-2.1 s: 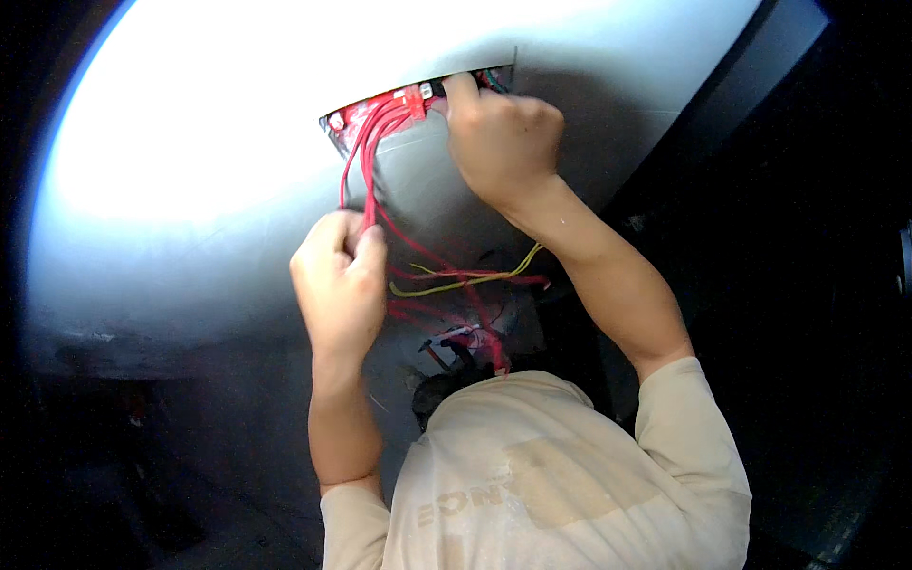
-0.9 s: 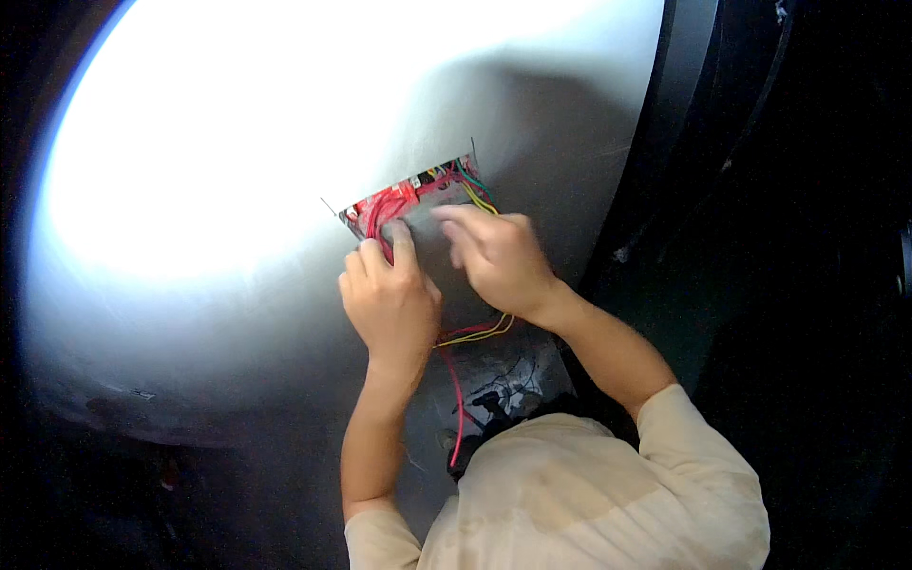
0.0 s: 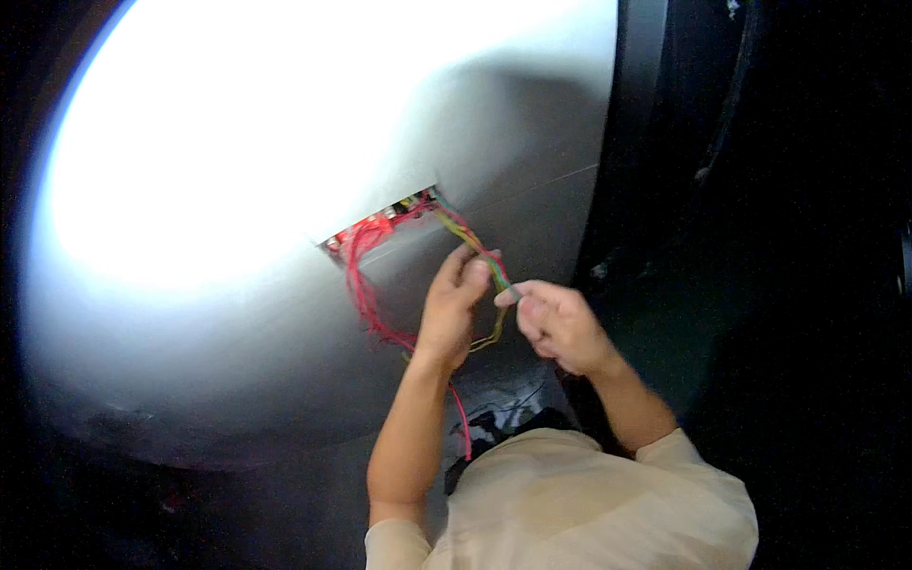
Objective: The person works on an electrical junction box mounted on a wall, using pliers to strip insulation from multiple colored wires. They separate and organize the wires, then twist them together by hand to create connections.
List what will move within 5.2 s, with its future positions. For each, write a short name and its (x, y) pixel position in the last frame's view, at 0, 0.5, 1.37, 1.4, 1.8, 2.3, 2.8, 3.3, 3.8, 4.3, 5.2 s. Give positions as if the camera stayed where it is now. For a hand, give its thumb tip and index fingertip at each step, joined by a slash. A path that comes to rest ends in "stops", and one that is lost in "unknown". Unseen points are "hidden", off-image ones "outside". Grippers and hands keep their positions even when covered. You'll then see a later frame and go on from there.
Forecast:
bunch of red wires: (365, 304) (365, 304) (378, 311) (376, 311) (385, 306) (367, 303) (363, 303) (359, 299) (361, 301) (361, 297) (369, 285)
pair of yellow wires: (496, 282) (473, 331) (499, 280) stops
green and red wire pair: (496, 268) (518, 270) (450, 230) stops
left hand: (478, 261)/(482, 247) (497, 372)/(503, 369) (386, 339)/(375, 323) (383, 344)/(372, 329) (415, 378)/(405, 361) (356, 315)/(352, 311) (342, 283)/(346, 281) (339, 290)/(341, 286) (341, 291)/(342, 288) (334, 293)/(335, 287) (312, 366)/(305, 351)
right hand: (524, 300)/(501, 303) (572, 335)/(568, 325) (415, 319)/(404, 298) (419, 318)/(408, 298) (439, 319)/(430, 301) (442, 298)/(424, 276) (439, 254)/(435, 226) (426, 248)/(426, 198) (417, 249)/(411, 209) (417, 268)/(417, 207) (366, 319)/(385, 304)

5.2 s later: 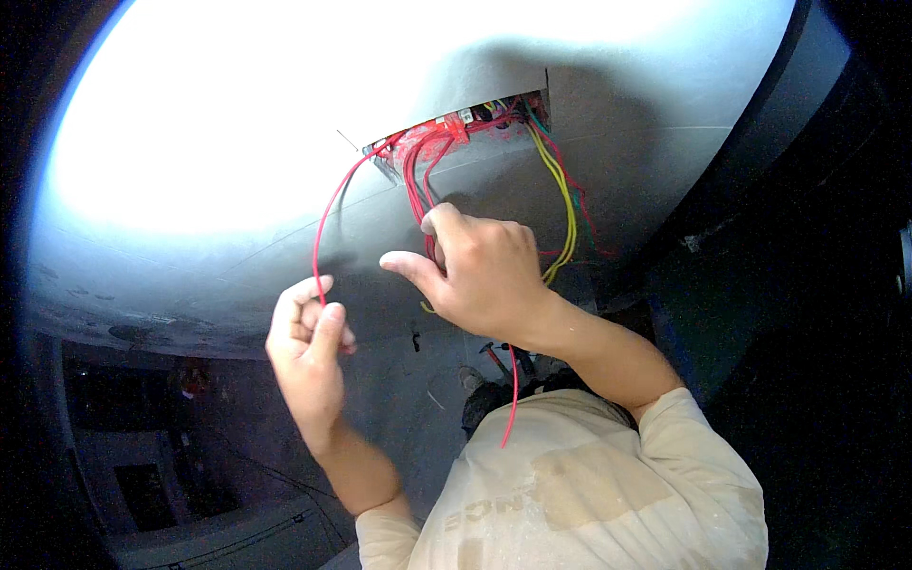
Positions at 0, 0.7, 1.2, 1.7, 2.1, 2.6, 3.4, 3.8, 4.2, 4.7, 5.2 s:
bunch of red wires: (419, 207) (422, 223) (411, 222) (422, 206) (423, 213) (420, 211) (417, 223) (438, 239) (428, 223) (367, 203) (364, 220)
left hand: (333, 305)/(327, 283) (430, 236)/(423, 219) (410, 223)/(410, 224) (430, 224)/(432, 231) (444, 226)/(432, 217) (429, 225)/(420, 222) (423, 237)/(425, 207) (453, 285)/(454, 265) (426, 251)/(428, 237) (375, 207)/(391, 212) (386, 221)/(375, 195)
right hand: (410, 253)/(438, 235) (463, 214)/(458, 209) (475, 179)/(468, 191) (435, 204)/(443, 191) (457, 206)/(458, 196) (466, 223)/(465, 204) (453, 194)/(429, 201) (443, 205)/(417, 201) (437, 289)/(426, 248) (511, 296)/(517, 280) (604, 373)/(597, 365)

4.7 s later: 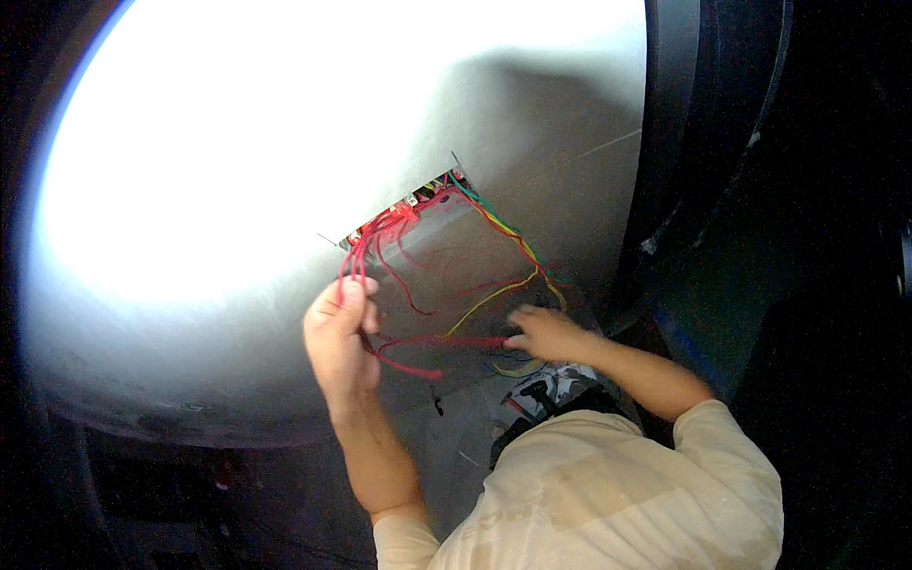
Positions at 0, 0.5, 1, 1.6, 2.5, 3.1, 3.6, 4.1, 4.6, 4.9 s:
bunch of red wires: (353, 278) (352, 293) (309, 283) (332, 304) (347, 302) (378, 300) (379, 305) (371, 308) (375, 321) (359, 312)
green-handled pliers: hidden hidden (602, 404) (606, 395) (616, 410) (649, 326) (424, 322) (390, 274) (383, 272) (394, 268)
left hand: (360, 281)/(376, 283) (370, 293)/(360, 270) (319, 290)/(312, 272) (329, 308)/(328, 289) (351, 310)/(354, 292) (371, 305)/(384, 289) (381, 313)/(386, 296) (389, 333)/(383, 296) (385, 351)/(375, 315) (342, 343)/(333, 320)
right hand: (512, 344)/(517, 328) (623, 404)/(616, 398) (614, 416)/(608, 402) (603, 400)/(605, 390) (607, 414)/(606, 404) (619, 351)/(617, 340) (415, 358)/(422, 337) (385, 319)/(392, 303) stops

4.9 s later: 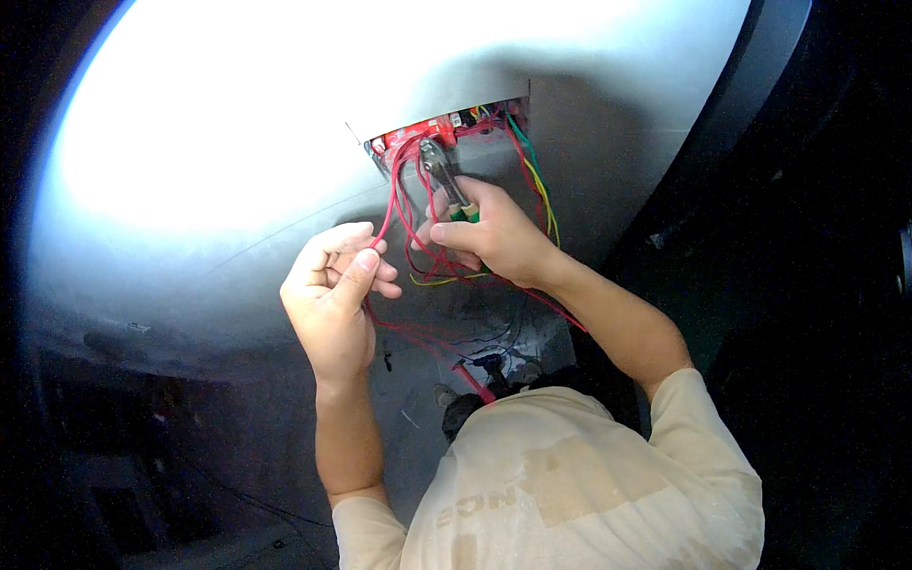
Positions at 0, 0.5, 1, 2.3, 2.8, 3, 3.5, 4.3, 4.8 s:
green-handled pliers: (449, 185) (436, 207) (428, 199) (431, 195) (441, 201) (446, 198) (447, 221) (478, 190) (437, 242)
left hand: (373, 250)/(367, 222) (378, 239)/(385, 230) (372, 226)/(376, 215) (379, 233)/(381, 218) (386, 218)/(389, 199) (379, 233)/(389, 218) (415, 235)/(425, 219) (395, 238)/(393, 213) (428, 262)/(421, 233)
right hand: (425, 233)/(433, 217) (408, 257)/(425, 240) (402, 244)/(419, 236) (404, 243)/(418, 236) (410, 245)/(412, 231) (413, 251)/(414, 236) (424, 250)/(419, 240) (438, 230)/(445, 221) (444, 268)/(454, 253)

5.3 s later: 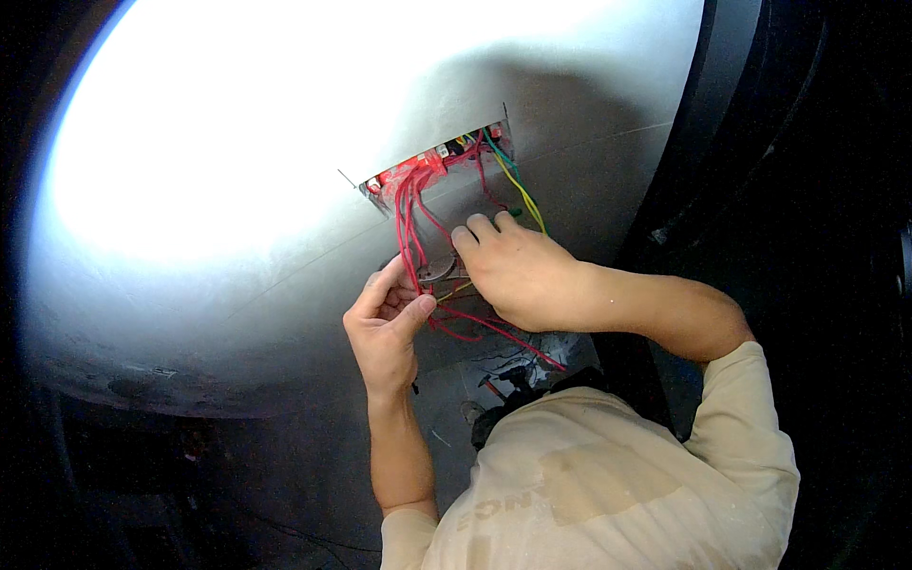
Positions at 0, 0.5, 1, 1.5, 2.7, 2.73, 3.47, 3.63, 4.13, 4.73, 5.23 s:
bunch of red wires: (412, 259) (411, 262) (404, 259) (407, 256) (409, 240) (411, 238) (390, 214) (398, 198) (429, 201) (435, 193) (436, 192)
green-handled pliers: (455, 262) (443, 264) (438, 262) (443, 261) (448, 264) (448, 263) (515, 274) (504, 262) (472, 222) (480, 215) (477, 212)
left hand: (436, 299)/(407, 254) (428, 298)/(406, 249) (410, 287)/(404, 283) (412, 287)/(407, 282) (430, 299)/(415, 252) (428, 302)/(418, 251) (389, 251)/(396, 231) (403, 224)/(405, 214) (432, 202)/(434, 190) (445, 199)/(446, 188) (447, 200)/(441, 189)
right hand: (503, 280)/(482, 249) (497, 289)/(463, 247) (483, 282)/(464, 244) (489, 284)/(464, 243) (479, 279)/(465, 258) (478, 280)/(465, 260) (490, 306)/(499, 268) (487, 289)/(499, 275) (479, 252)/(488, 194) (488, 238)/(493, 193) (497, 241)/(494, 205)

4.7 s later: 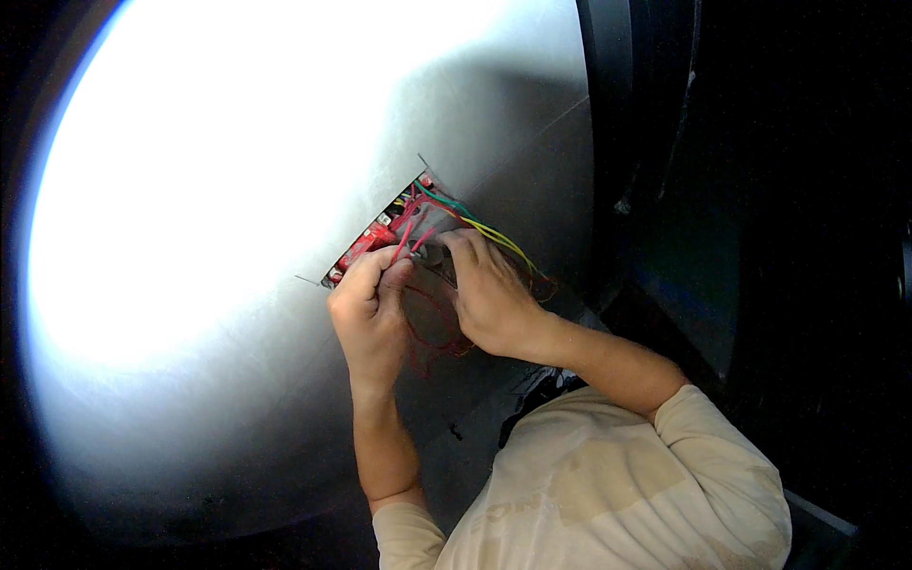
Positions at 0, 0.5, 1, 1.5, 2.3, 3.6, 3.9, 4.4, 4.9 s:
bunch of red wires: (392, 261) (392, 260) (390, 276) (381, 280) (395, 282) (400, 265) (406, 257) (406, 272) (365, 272)
green-handled pliers: (443, 264) (440, 262) (448, 269) (438, 278) (449, 277) (446, 264) (448, 255) (467, 266) (469, 285)
left hand: (403, 264)/(400, 252) (405, 263)/(397, 255) (424, 263)/(390, 284) (397, 277)/(390, 272) (434, 281)/(402, 285) (402, 270)/(397, 265) (405, 265)/(403, 260) (443, 265)/(402, 282) (380, 289)/(379, 314)
right hand: (460, 282)/(447, 238) (469, 281)/(454, 249) (452, 288)/(450, 271) (452, 298)/(440, 249) (469, 291)/(457, 269) (465, 280)/(444, 232) (477, 274)/(454, 235) (463, 281)/(458, 256) (457, 303)/(461, 294)

